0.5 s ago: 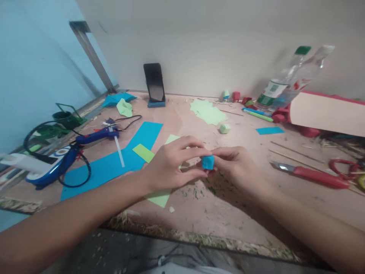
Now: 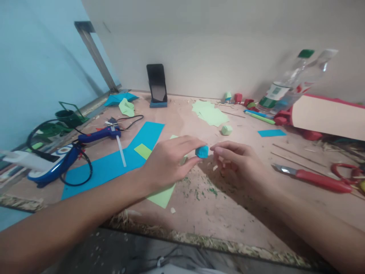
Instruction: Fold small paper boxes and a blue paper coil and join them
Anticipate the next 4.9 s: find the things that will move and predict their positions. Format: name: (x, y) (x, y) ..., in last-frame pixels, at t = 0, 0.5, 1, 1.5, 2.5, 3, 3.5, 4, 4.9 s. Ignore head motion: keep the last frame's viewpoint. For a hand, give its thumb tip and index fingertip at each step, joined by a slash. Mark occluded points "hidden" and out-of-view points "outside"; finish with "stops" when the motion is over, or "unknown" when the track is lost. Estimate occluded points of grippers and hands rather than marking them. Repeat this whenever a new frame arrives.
small blue paper box: (202, 152) (203, 158) (202, 159) (206, 164) (206, 161) (206, 157) (205, 158) (204, 160) (204, 162)
left hand: (201, 157)/(208, 149) (202, 161)/(209, 155) (201, 161)/(207, 155) (201, 164)/(209, 158) (200, 162)/(210, 158) (204, 166)/(208, 153) (201, 160)/(210, 153) (196, 159)/(203, 157) (206, 167)/(208, 160)
right hand: (209, 151)/(208, 154) (204, 160)/(208, 167) (205, 163)/(206, 167) (199, 175)/(198, 168) (205, 168)/(202, 165) (209, 165)/(207, 163) (208, 163)/(206, 159) (204, 165)/(210, 162) (206, 166)/(209, 164)

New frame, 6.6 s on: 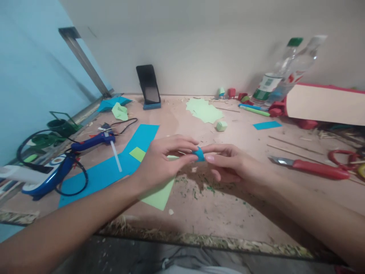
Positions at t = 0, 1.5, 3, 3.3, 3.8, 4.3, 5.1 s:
small blue paper box: (199, 155) (198, 151) (205, 159) (203, 162) (199, 155) (194, 145) (193, 147)
small light green paper box: (221, 126) (221, 126) (221, 126) (221, 126) (221, 126) (222, 127) (202, 147)
left hand: (198, 157)/(200, 153) (199, 157)/(200, 146) (201, 162)/(203, 159) (203, 167)/(205, 158) (199, 159)/(204, 151) (195, 152)/(195, 141) (197, 150)/(196, 142)
right hand: (201, 158)/(191, 156) (200, 160)/(195, 161) (206, 159)/(202, 167) (209, 162)/(206, 172) (210, 148)/(206, 151) (220, 128)/(217, 126) (205, 147)/(204, 142)

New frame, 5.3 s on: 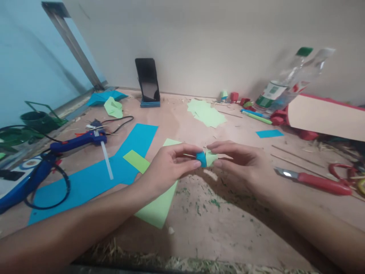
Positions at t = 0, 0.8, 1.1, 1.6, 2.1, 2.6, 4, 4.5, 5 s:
small light green paper box: (211, 158) (215, 161) (215, 160) (216, 158) (215, 158) (217, 158) (219, 168) (217, 168) (216, 158)
left hand: (205, 164)/(205, 153) (208, 163)/(209, 153) (208, 162)/(208, 153) (210, 169)/(207, 160) (208, 166)/(207, 152) (210, 167)/(207, 151) (213, 171)/(211, 156) (211, 169)/(210, 156) (206, 162)/(206, 151)
right hand: (213, 162)/(212, 155) (215, 169)/(210, 152) (214, 169)/(212, 150) (213, 167)/(211, 148) (213, 167)/(209, 149) (214, 165)/(211, 149) (216, 164)/(212, 164) (216, 162)/(212, 161) (214, 167)/(210, 151)

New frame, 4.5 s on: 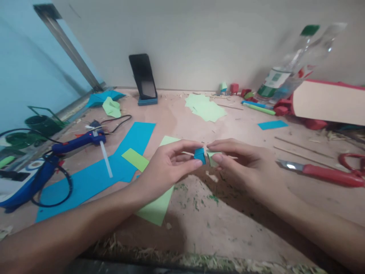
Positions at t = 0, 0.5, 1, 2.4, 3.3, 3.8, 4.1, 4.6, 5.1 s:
small blue paper box: (200, 156) (197, 149) (201, 151) (199, 153) (197, 150) (199, 153) (199, 154) (198, 161) hidden
small light green paper box: (213, 158) (212, 148) (217, 147) (212, 152) (215, 147) (213, 152) (212, 152) (209, 159) (202, 165)
left hand: (207, 160)/(207, 147) (202, 153)/(203, 143) (206, 154)/(207, 143) (203, 143)/(201, 151) (204, 152)/(201, 145) (204, 158)/(199, 147) (205, 164)/(199, 150) (202, 170)/(201, 151) (200, 175)/(205, 145)
right hand: (212, 152)/(208, 152) (209, 157)/(206, 142) (214, 154)/(211, 140) (211, 161)/(206, 145) (215, 154)/(214, 138) (214, 159)/(206, 145) (215, 159)/(206, 144) (213, 163)/(201, 146) (210, 169)/(193, 153)

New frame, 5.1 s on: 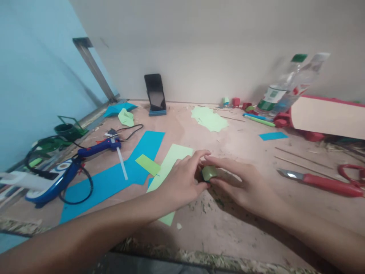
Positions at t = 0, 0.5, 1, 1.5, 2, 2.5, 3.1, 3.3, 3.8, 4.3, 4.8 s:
small light green paper box: (209, 173) (201, 173) (205, 173) (206, 174) (208, 171) (207, 170) (207, 172) stops
left hand: (206, 183)/(210, 156) (207, 184)/(213, 153) (203, 182)/(212, 153) (207, 185)/(215, 152) (209, 178)/(215, 164) (211, 176)/(213, 166) (217, 181)/(212, 171) (214, 174)/(210, 166) (209, 176)/(211, 171) stops
right hand: (216, 178)/(201, 162) (210, 177)/(198, 165) (211, 177)/(201, 171) (212, 175)/(203, 166) (221, 168)/(210, 163) (212, 187)/(201, 160) (208, 184)/(199, 164) (208, 184)/(200, 160) (210, 183)/(200, 160) (211, 185)/(199, 162) (212, 185)/(199, 167)

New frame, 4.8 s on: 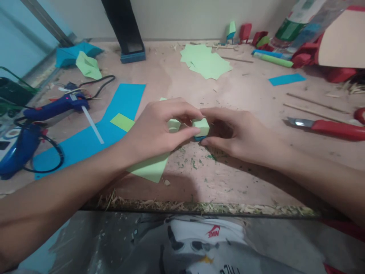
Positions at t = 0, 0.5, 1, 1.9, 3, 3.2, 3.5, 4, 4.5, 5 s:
small light green paper box: (200, 127) (199, 126) (199, 127) (211, 103) (214, 95) (210, 101) (217, 101) stops
large blue paper sheet: (75, 148) (75, 148) (75, 148) (103, 142) (111, 141) (110, 144) (112, 145) (109, 142) (116, 135) (116, 111)
lime green paper strip: (123, 123) (123, 123) (123, 123) (123, 123) (123, 123) (120, 87) (135, 104) (126, 96) (119, 93) (125, 95)
left hand: (202, 130)/(204, 126) (201, 126)/(205, 120) (129, 10)/(144, 20) (132, 84)/(138, 87) (117, 75)/(123, 70) (137, 95)/(141, 93) (149, 110)/(154, 98) (141, 102)/(146, 89) (126, 127)/(136, 97) (100, 59)/(95, 52)
right hand: (206, 141)/(190, 121) (205, 141)/(190, 117) (210, 130)/(201, 88) (215, 97)/(207, 99) (224, 95)/(212, 96) (220, 102)/(207, 105) (224, 98)/(213, 99) (230, 94)/(220, 99) (229, 91)/(220, 96) (229, 91)/(218, 97)

